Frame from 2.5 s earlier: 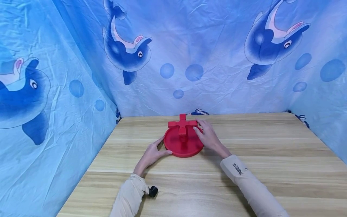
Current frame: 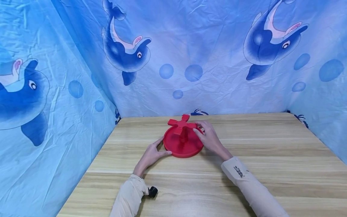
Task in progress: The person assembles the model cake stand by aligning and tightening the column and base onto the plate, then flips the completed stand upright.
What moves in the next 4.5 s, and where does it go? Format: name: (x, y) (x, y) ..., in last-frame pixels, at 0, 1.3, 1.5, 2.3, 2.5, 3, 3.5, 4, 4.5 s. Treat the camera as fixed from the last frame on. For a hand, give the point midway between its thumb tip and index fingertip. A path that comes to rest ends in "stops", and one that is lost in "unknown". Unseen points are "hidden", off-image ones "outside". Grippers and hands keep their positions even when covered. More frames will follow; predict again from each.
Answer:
red cross-shaped cake stand base with column: (182, 124) (182, 124) (181, 124) (182, 124) (182, 124) (182, 124) (186, 116) (191, 111) hidden
red round cake stand plate: (183, 143) (183, 143) (183, 143) (183, 143) (183, 143) (183, 142) (186, 137) (194, 129) (198, 130)
left hand: (165, 145) (165, 145) (165, 145) (163, 144) (163, 144) (165, 143) (166, 137) (173, 131) (175, 126)
right hand: (191, 127) (190, 129) (190, 129) (200, 141) (199, 142) (197, 142) (200, 138) (209, 125) (214, 124)

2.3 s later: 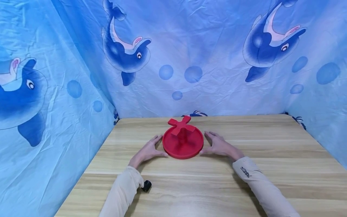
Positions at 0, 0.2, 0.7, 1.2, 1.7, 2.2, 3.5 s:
red cross-shaped cake stand base with column: (181, 125) (181, 125) (181, 125) (185, 117) (191, 112) hidden hidden
red round cake stand plate: (183, 143) (183, 143) (183, 143) (185, 138) (194, 130) (198, 131) (198, 129)
left hand: (162, 145) (162, 145) (164, 144) (166, 138) (173, 132) (175, 127) (173, 128)
right hand: (200, 142) (198, 143) (196, 143) (200, 139) (209, 127) (214, 125) (217, 127)

